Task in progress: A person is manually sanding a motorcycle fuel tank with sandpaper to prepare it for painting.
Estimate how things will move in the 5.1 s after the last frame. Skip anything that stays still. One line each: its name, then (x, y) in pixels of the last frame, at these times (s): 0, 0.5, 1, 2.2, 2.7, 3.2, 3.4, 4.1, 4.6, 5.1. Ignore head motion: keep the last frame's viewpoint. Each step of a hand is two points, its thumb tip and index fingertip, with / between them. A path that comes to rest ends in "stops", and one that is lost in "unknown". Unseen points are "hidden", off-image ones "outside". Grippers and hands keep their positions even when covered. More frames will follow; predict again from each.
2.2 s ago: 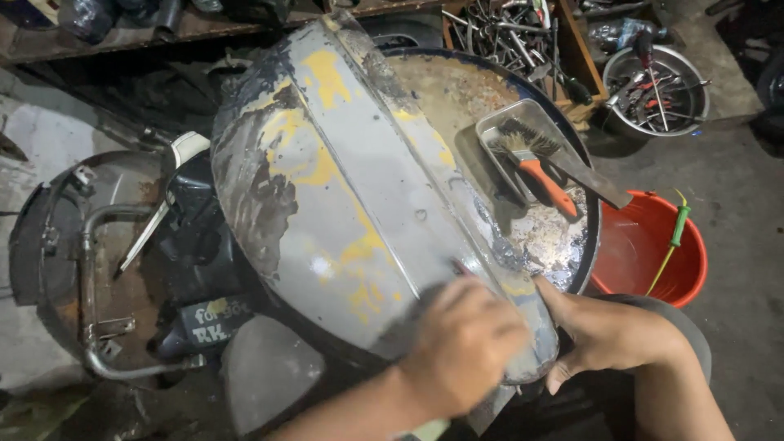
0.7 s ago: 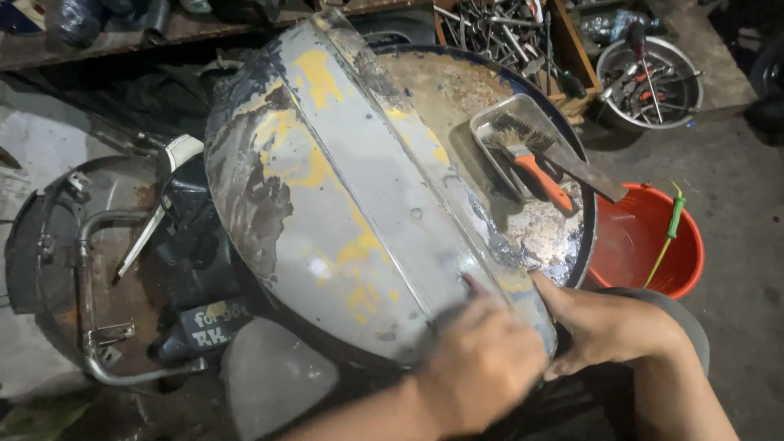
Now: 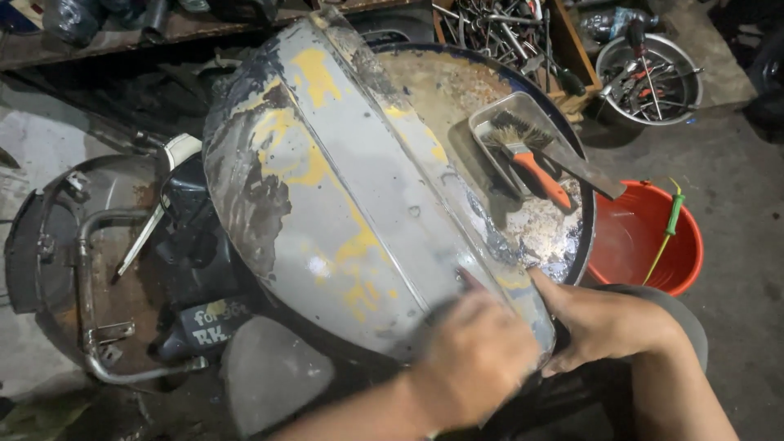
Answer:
small reddish-brown piece of sandpaper: (469, 282) (487, 303) (445, 275) (457, 297) (444, 259) (499, 310) (466, 270) (449, 256) (493, 306) (464, 283)
left hand: (523, 344)/(515, 354) (532, 360)/(518, 377) (509, 344)/(494, 357) (499, 367)/(484, 377) (513, 330)/(503, 343) (546, 367)/(533, 379) (521, 335)/(517, 346) (516, 316)/(516, 328) (542, 361)/(533, 376) (545, 334)/(531, 341)
right hand: (552, 381)/(522, 268) (550, 374)/(509, 278) (546, 384)/(516, 275) (546, 385)/(516, 272) (550, 382)/(522, 269) (544, 382)/(503, 275) (547, 380)/(511, 265) (550, 381)/(523, 265) (548, 379)/(509, 273) (551, 379)/(525, 275)

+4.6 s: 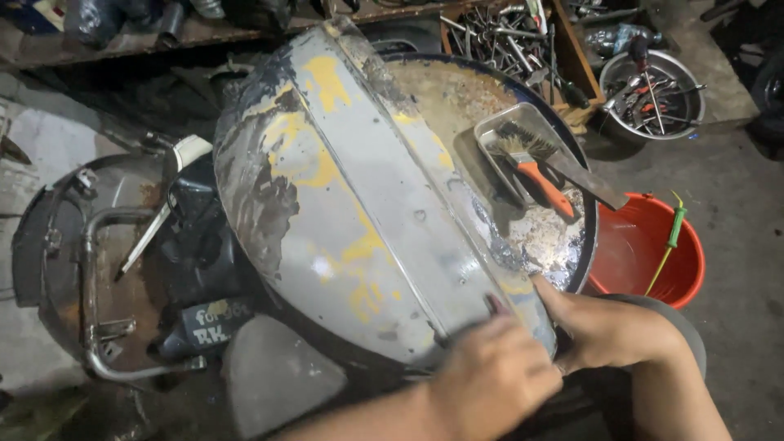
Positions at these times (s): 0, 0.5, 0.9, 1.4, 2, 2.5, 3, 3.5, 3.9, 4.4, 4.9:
small reddish-brown piece of sandpaper: (495, 306) (467, 283) (485, 309) (448, 264) (497, 322) (393, 246) (420, 288) (416, 283) (426, 303) (423, 296) (420, 304)
left hand: (543, 361)/(533, 376) (545, 335)/(532, 342) (541, 361)/(545, 367) (506, 329)/(521, 325) (550, 362)/(544, 379) (445, 304)/(441, 304) (448, 344)/(460, 358) (448, 334)/(463, 351) (475, 361)/(473, 378) (466, 352)/(467, 367) (457, 355)/(466, 377)
right hand: (548, 381)/(511, 276) (550, 382)/(526, 279) (548, 384)/(525, 286) (548, 387)/(525, 270) (555, 376)/(515, 270) (542, 386)/(512, 274) (543, 387)/(506, 278) (541, 388)/(505, 277) (546, 389)/(510, 271) stops

